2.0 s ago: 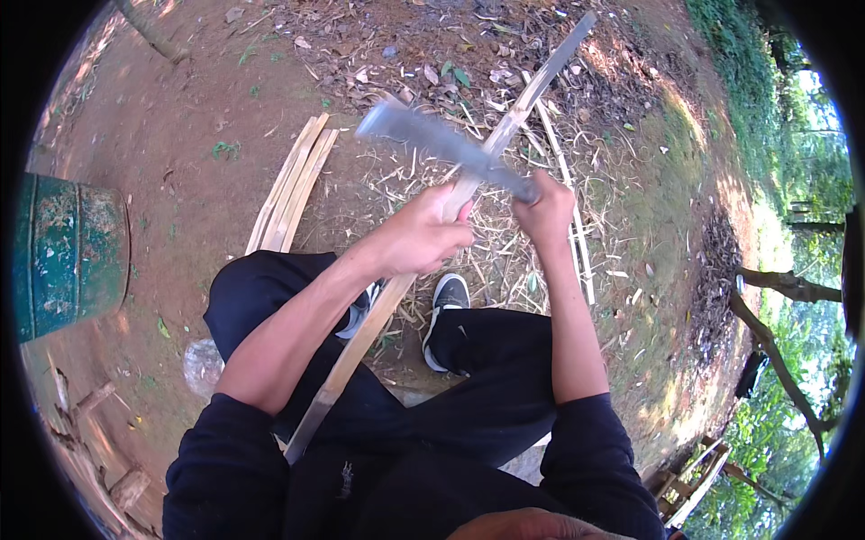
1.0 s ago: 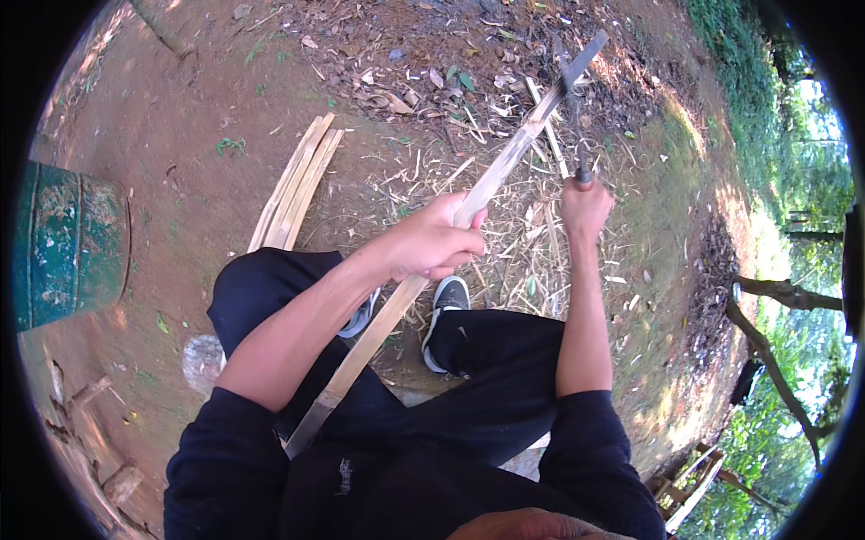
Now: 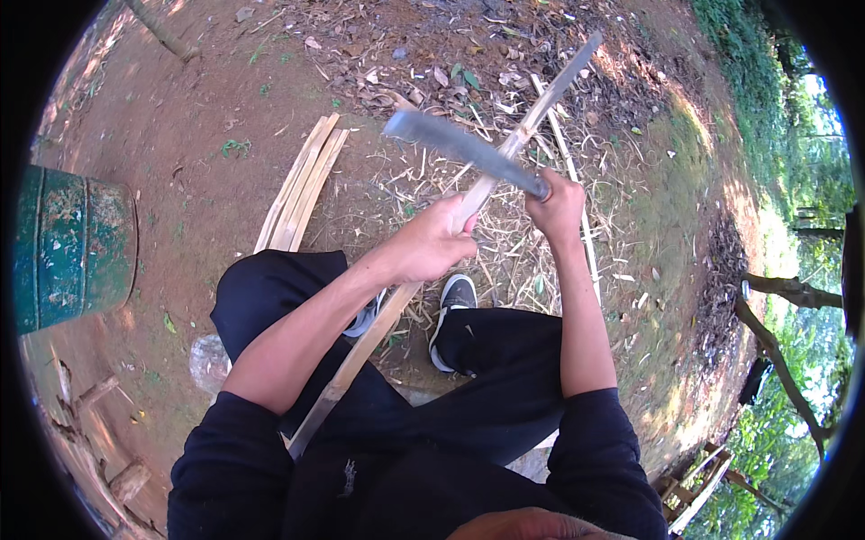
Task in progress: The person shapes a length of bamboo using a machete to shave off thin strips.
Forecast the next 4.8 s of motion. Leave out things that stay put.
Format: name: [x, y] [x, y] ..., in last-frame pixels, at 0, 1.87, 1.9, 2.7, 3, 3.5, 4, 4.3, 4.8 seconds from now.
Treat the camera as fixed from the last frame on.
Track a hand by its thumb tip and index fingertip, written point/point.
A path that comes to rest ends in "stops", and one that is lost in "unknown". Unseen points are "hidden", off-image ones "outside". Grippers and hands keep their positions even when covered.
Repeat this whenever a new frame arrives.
machete with reddish handle: [473, 150] [549, 118] [545, 117] [498, 132] [507, 124] [472, 159] [502, 123] [507, 123] [480, 162]
left hand: [475, 250]/[469, 227] [471, 255]/[464, 226] [473, 256]/[465, 227] [475, 248]/[467, 220] [470, 254]/[464, 223] [476, 258]/[471, 227] [463, 257]/[458, 227] [460, 262]/[456, 231] [467, 273]/[464, 242]
right hand: [531, 185]/[538, 189] [555, 178]/[556, 186] [558, 180]/[558, 187] [533, 190]/[535, 199] [540, 182]/[541, 192] [533, 186]/[539, 191] [541, 187]/[543, 193] [545, 184]/[544, 192] [545, 190]/[551, 198]

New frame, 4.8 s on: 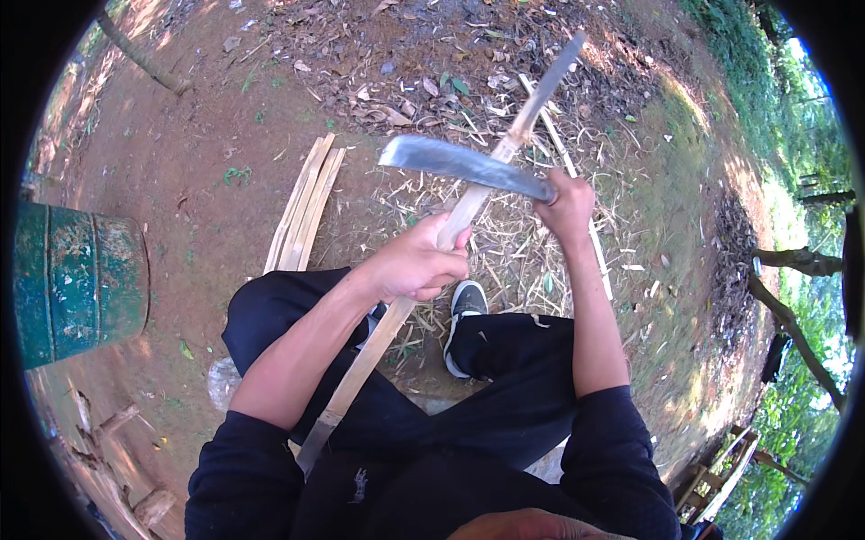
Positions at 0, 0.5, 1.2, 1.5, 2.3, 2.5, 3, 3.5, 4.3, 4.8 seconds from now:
machete with reddish handle: [473, 165] [570, 144] [623, 213] [596, 119] [559, 117] [482, 109] [422, 177] [539, 110] [419, 140] [417, 176]
long bamboo slat with dark ends: [437, 252] [445, 279] [431, 279] [431, 268] [463, 236] [442, 211] [444, 218] [431, 227] [438, 196] [443, 203]
left hand: [466, 275]/[460, 244] [461, 320]/[459, 288] [454, 308]/[439, 296] [433, 243]/[451, 286] [478, 227]/[485, 253] [463, 206]/[468, 232] [470, 209]/[471, 230] [465, 216]/[464, 232] [443, 186]/[449, 222] [450, 198]/[448, 229]
right hand: [540, 185]/[547, 193] [587, 186]/[590, 192] [597, 218]/[601, 220] [571, 155]/[564, 175] [522, 162]/[522, 190] [508, 199]/[518, 208] [511, 187]/[525, 185] [563, 154]/[568, 161] [504, 179]/[509, 183] [507, 181]/[515, 182]

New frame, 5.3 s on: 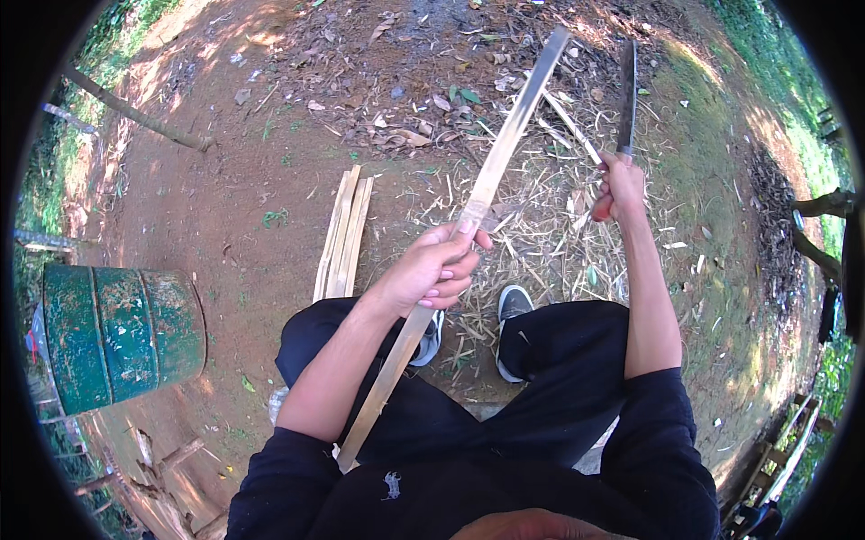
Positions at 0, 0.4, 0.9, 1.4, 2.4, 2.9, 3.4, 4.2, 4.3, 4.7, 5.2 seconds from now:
machete with reddish handle: [627, 115] [575, 83] [541, 93] [421, 187] [408, 210] [431, 208] [632, 122] [441, 153] [442, 148] [449, 147] [463, 133]
long bamboo slat with dark ends: [459, 240] [466, 267] [470, 252] [448, 250] [446, 249] [457, 253] [457, 266] [463, 262] [461, 260] [461, 243] [471, 241]
left hand: [468, 223]/[487, 250] [482, 237]/[490, 274] [503, 209]/[514, 226] [483, 207]/[489, 223] [476, 223]/[478, 230] [477, 218]/[478, 219] [486, 241]/[493, 241] [479, 289]/[485, 219] [475, 283]/[479, 218] [486, 248]/[480, 231] [474, 220]/[492, 239]
right hand: [601, 152]/[603, 165] [550, 132]/[545, 155] [523, 157]/[527, 185] [516, 206]/[529, 206] [504, 220]/[515, 221] [524, 206]/[529, 197] [636, 168]/[642, 182] [520, 208]/[526, 208] [520, 206]/[527, 206] [524, 200]/[536, 208] [523, 200]/[529, 202]

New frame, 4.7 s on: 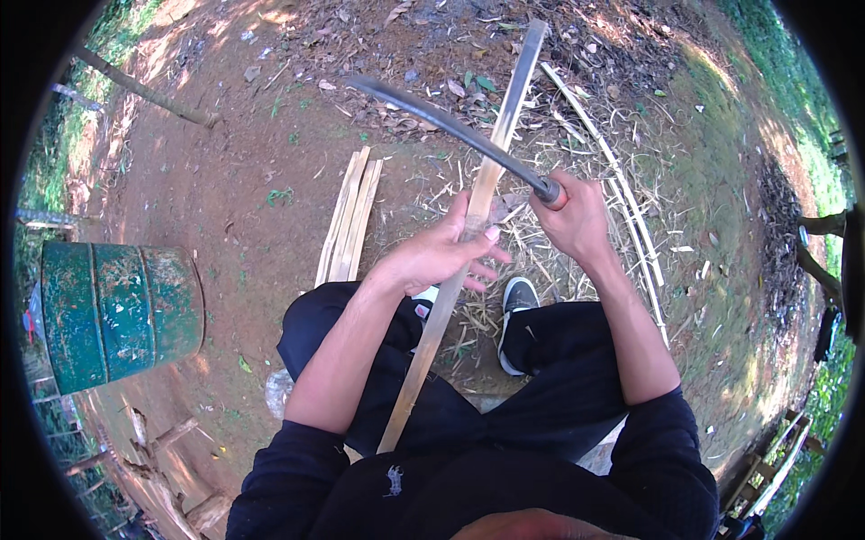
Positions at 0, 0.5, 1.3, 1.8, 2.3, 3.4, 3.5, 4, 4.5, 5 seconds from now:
machete with reddish handle: [464, 132] [479, 119] [412, 222] [446, 196] [584, 80] [443, 169] [495, 126] [539, 107] [521, 119] [454, 250]
long bamboo slat with dark ends: [472, 232] [483, 231] [482, 215] [481, 216] [475, 217] [473, 219] [477, 230] [475, 252] [480, 256] [471, 242]
left hand: [498, 239]/[491, 221] [488, 208]/[504, 229] [473, 195]/[481, 205] [483, 197]/[492, 213] [469, 194]/[485, 208] [470, 187]/[490, 218] [479, 196]/[493, 229] [482, 237]/[480, 267] [484, 245]/[488, 270] [473, 203]/[489, 237]
right hand: [539, 191]/[551, 200] [538, 191]/[544, 193] [517, 236]/[522, 227] [542, 187]/[557, 189] [612, 159]/[616, 165] [546, 181]/[556, 186] [575, 165]/[583, 170] [597, 155]/[604, 162] [578, 171]/[584, 180] [539, 221]/[546, 221]

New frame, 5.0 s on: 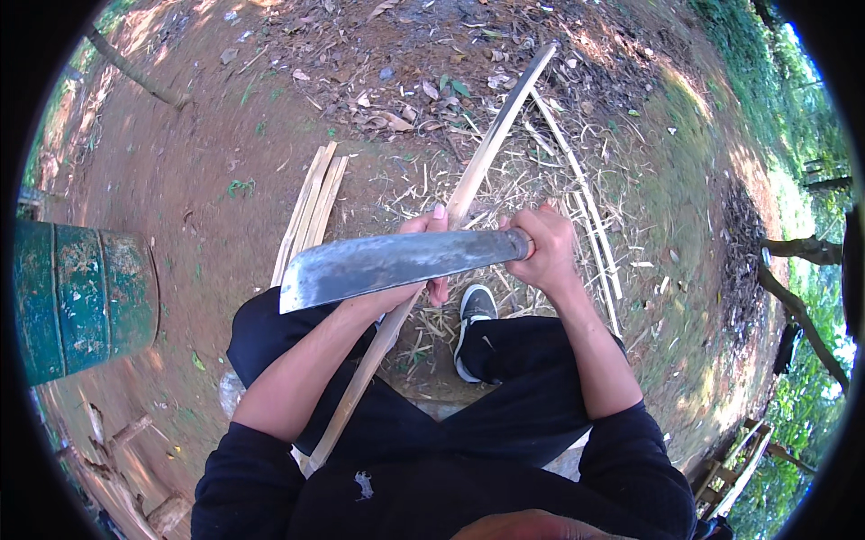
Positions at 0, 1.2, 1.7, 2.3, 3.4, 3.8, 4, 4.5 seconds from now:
machete with reddish handle: [419, 256] [558, 119] [649, 164] [424, 210] [430, 216] [540, 130] [554, 123] [601, 132]
long bamboo slat with dark ends: [438, 250] [450, 264] [457, 266] [438, 250] [446, 245] [443, 258] [439, 272] [443, 274]
left hand: [444, 210]/[456, 246] [461, 237]/[460, 273] [465, 236]/[466, 276] [448, 214]/[449, 255] [452, 219]/[455, 262] [455, 225]/[450, 263] [455, 224]/[452, 269] [454, 240]/[448, 284]
right hand: [507, 232]/[515, 233] [592, 176]/[595, 183] [627, 204]/[622, 212] [525, 225]/[530, 225] [533, 212]/[539, 215] [588, 178]/[594, 181] [592, 177]/[599, 183] [615, 182]/[616, 190]

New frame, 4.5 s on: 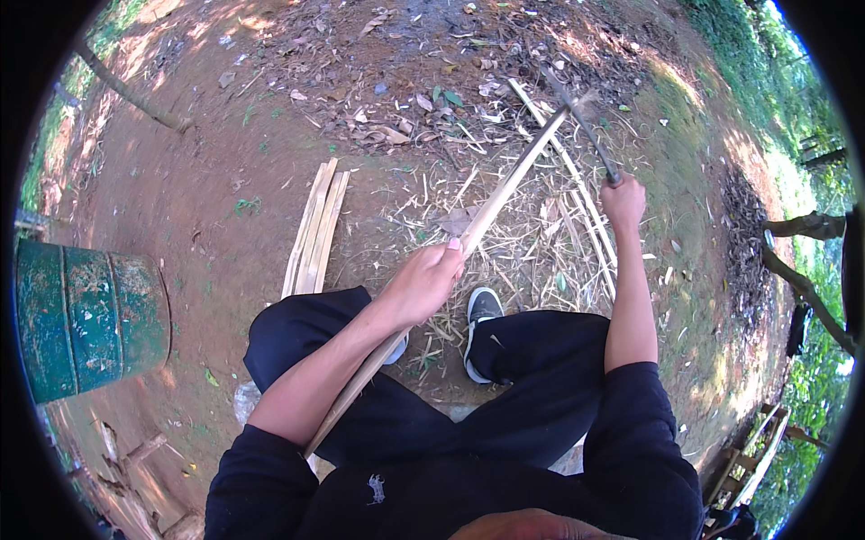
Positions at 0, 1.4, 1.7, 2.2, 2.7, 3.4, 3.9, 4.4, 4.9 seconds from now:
machete with reddish handle: [589, 131] [438, 180] [422, 219] [602, 124] [561, 109] [383, 241] [413, 227] [584, 122] [581, 108]
long bamboo slat with dark ends: [445, 273] [439, 247] [442, 248] [454, 288] [431, 267] [429, 258] [425, 257] [436, 269] [421, 257]
left hand: [454, 240]/[450, 283] [459, 228]/[461, 238] [462, 235]/[458, 237] [464, 281]/[460, 285] [456, 248]/[451, 262] [442, 249]/[442, 246] [449, 235]/[447, 231] [460, 250]/[464, 245] [439, 220]/[454, 247]
right hand: [606, 178]/[608, 185] [529, 203]/[538, 206] [516, 220]/[521, 215] [609, 178]/[614, 187] [573, 183]/[574, 187] [475, 253]/[484, 249] [499, 220]/[504, 214] [596, 172]/[597, 183] [570, 177]/[571, 188]

